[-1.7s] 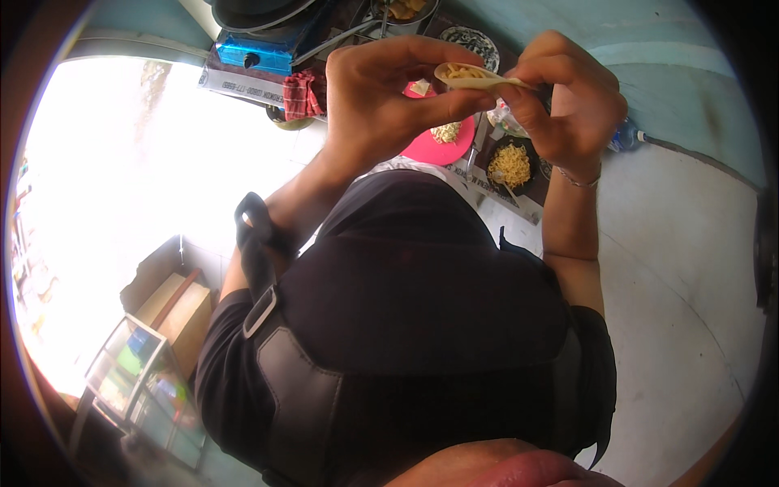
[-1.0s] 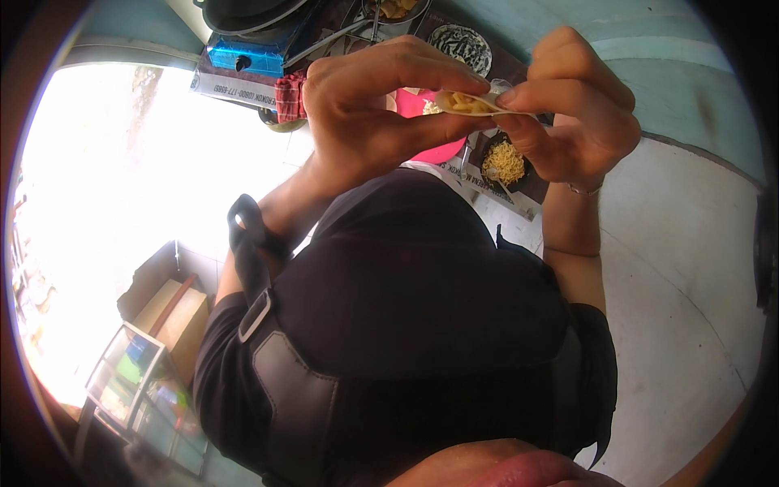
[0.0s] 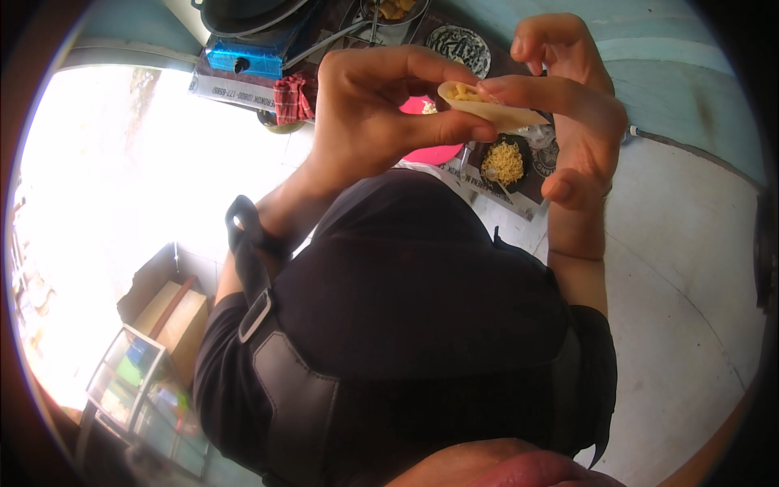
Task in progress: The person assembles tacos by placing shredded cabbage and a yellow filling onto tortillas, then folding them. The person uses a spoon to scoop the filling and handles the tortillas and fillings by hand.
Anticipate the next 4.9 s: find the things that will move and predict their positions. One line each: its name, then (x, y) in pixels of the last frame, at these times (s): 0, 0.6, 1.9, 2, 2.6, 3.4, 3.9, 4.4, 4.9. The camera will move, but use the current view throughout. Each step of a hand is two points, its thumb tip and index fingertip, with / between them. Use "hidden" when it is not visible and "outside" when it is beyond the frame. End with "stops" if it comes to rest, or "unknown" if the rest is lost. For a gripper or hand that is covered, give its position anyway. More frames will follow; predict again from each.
folded tortilla with yellow filling: (489, 110) (489, 103) (483, 99) (485, 98) (504, 143) (505, 163) (490, 95) (478, 59) (466, 46)
left hand: (479, 132)/(473, 89) (479, 124)/(475, 83) (475, 121)/(469, 79) (475, 119)/(470, 77) (478, 158)/(480, 127) (473, 183)/(487, 149) (483, 125)/(478, 81) (450, 71)/(458, 49) (420, 50)/(470, 51)
right hand: (550, 218)/(497, 91) (502, 172)/(506, 54) (514, 118)/(527, 88) (515, 117)/(530, 91) (520, 164)/(566, 122) (538, 173)/(573, 142) (508, 111)/(529, 89) (532, 95)/(529, 58) (487, 176)/(504, 60)

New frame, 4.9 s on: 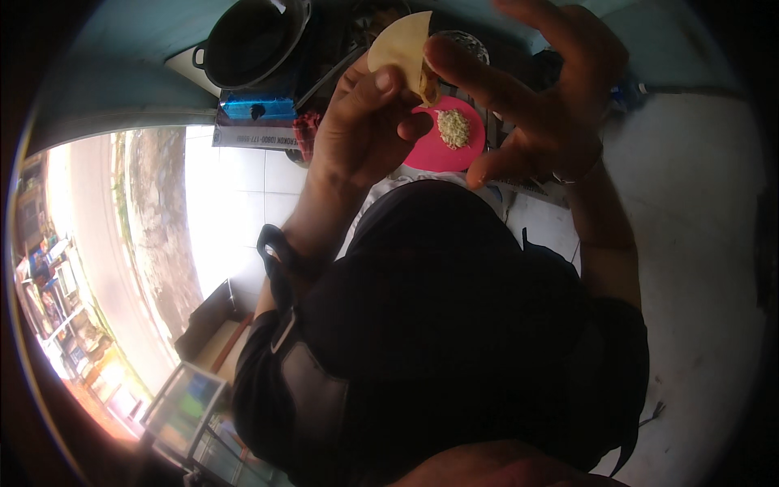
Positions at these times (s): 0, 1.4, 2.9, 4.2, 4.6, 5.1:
folded tortilla with yellow filling: (404, 51) (446, 77) (421, 133) (428, 76) (419, 105) (420, 105)
left hand: (365, 70)/(412, 54) (436, 107)/(415, 72) (435, 143)/(428, 103) (376, 128)/(362, 105) (379, 186)/(369, 175) (378, 195)/(368, 185)
right hand: (458, 164)/(432, 51) (467, 90)/(489, 53) (452, 144)/(467, 108) (432, 75)/(435, 68) (419, 110)/(421, 105) (425, 110)/(426, 104)

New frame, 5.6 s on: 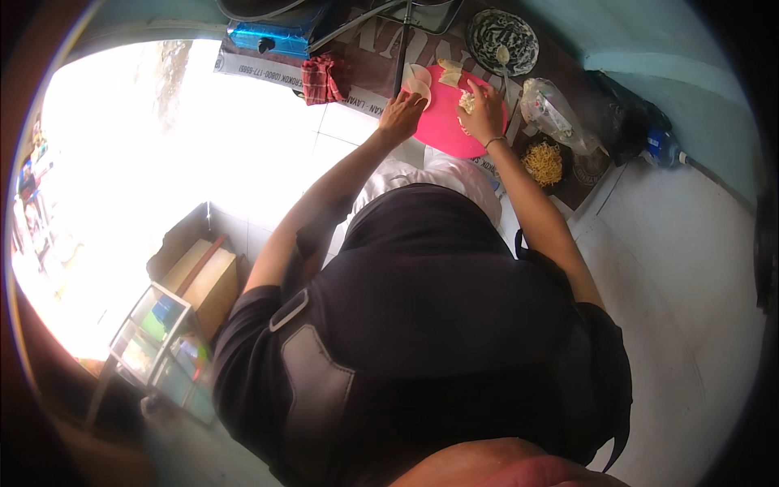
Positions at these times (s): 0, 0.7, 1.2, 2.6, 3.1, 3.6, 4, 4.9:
thin pale tortilla wrapper: (420, 89) (446, 98) (462, 112) (515, 160) (514, 208) (510, 207) stops
left hand: (416, 117)/(424, 102) (445, 94)/(450, 91) (447, 116)/(468, 97) (498, 152)/(513, 127) (501, 198)/(522, 177) (497, 202)/(513, 192) (493, 202)/(514, 194) (488, 197)/(508, 190)
right hand: (460, 106)/(469, 82) (462, 138)/(469, 111) (488, 148)/(478, 118) (523, 216)/(529, 204) (529, 212)/(537, 210) (516, 212)/(522, 206) (522, 204)/(519, 193) (511, 208)/(519, 201)

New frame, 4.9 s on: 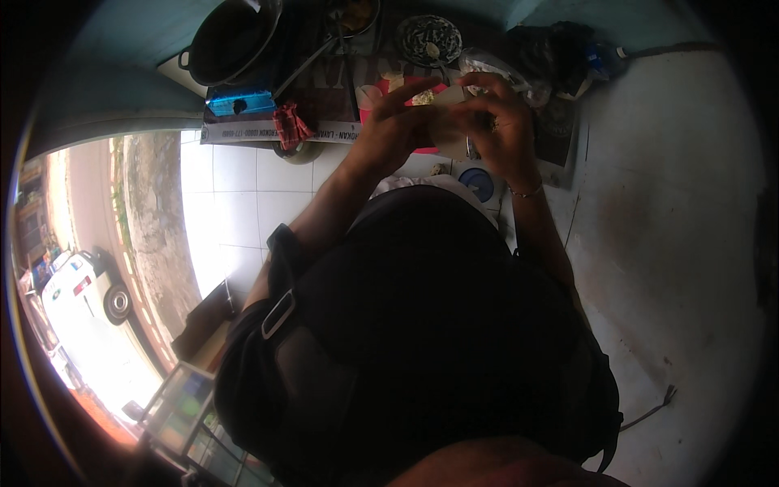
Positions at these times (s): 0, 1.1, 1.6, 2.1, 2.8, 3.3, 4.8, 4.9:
thin pale tortilla wrapper: (448, 121) (448, 130) (465, 143) (515, 158) (515, 146) (505, 134) (487, 139) (487, 138)
left hand: (436, 128)/(448, 111) (440, 138)/(448, 114) (457, 142)/(466, 121) (506, 153)/(517, 131) (509, 144)/(513, 123) (497, 140)/(505, 129) (480, 130)/(485, 129) (480, 131)/(486, 130)
right hand: (454, 119)/(456, 107) (492, 130)/(487, 116) (474, 135)/(476, 129) (534, 145)/(531, 132) (555, 148)/(551, 149) (528, 159)/(543, 152) (537, 158)/(534, 157) (536, 158)/(531, 158)

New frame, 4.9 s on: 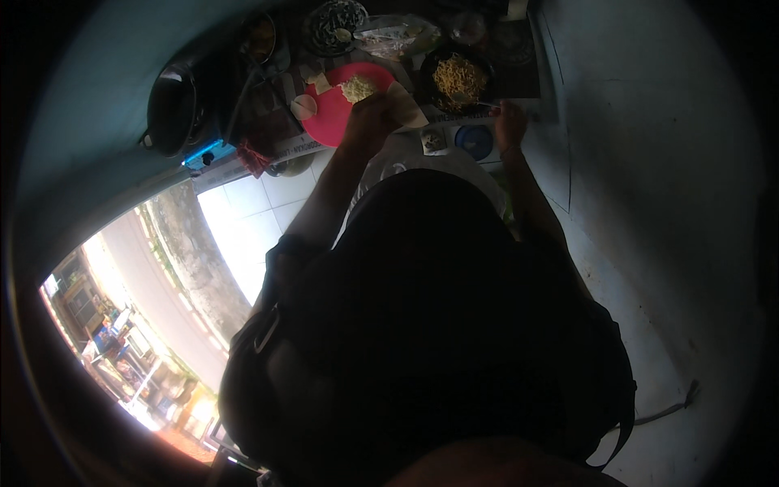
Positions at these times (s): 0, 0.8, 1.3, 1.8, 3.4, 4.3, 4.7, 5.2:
left hand: (392, 104)/(401, 98) (392, 103)/(401, 95) (394, 101)/(402, 94) (393, 107)/(403, 98) (414, 115)/(410, 103) (405, 118)/(405, 108) (407, 120)/(408, 105) (401, 113)/(405, 103)
right hand: (499, 100)/(496, 101) (487, 106)/(479, 111) (501, 99)/(494, 106) (502, 96)/(494, 98) (501, 95)/(501, 92) (477, 117)/(471, 108) (468, 117)/(460, 107) (500, 109)/(500, 102)

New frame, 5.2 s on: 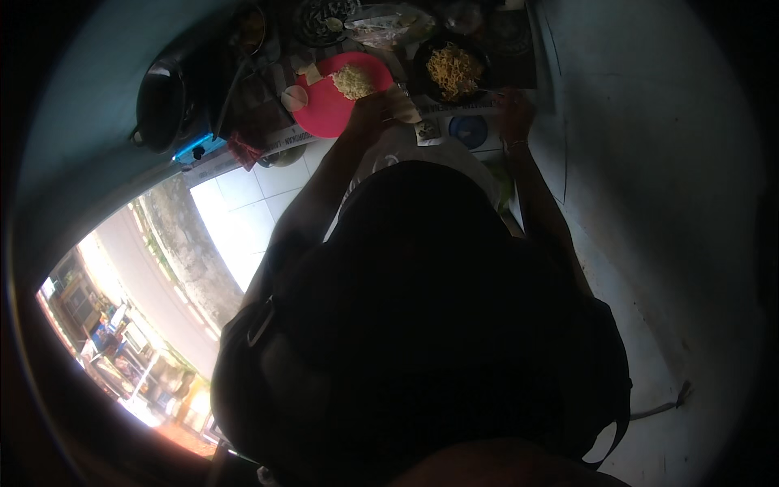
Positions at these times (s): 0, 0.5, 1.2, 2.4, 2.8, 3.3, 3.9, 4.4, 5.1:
metal spoon: (483, 91) (475, 107) (476, 105) (473, 98) (479, 98) (479, 97) (474, 95) hidden hidden
left hand: (394, 104)/(397, 94) (390, 104)/(394, 94) (394, 113)/(393, 100) (395, 113)/(394, 104) (396, 123)/(393, 110) (392, 120)/(396, 103) (394, 119)/(396, 104) (396, 125)/(397, 103) (403, 118)/(401, 102)
right hand: (496, 99)/(495, 92) (485, 109)/(487, 113) (484, 106)/(495, 114) (474, 105)/(485, 101) (482, 103)/(492, 103) (486, 103)/(495, 101) (487, 104)/(492, 101) (467, 106)/(461, 99) (473, 114)/(468, 105)

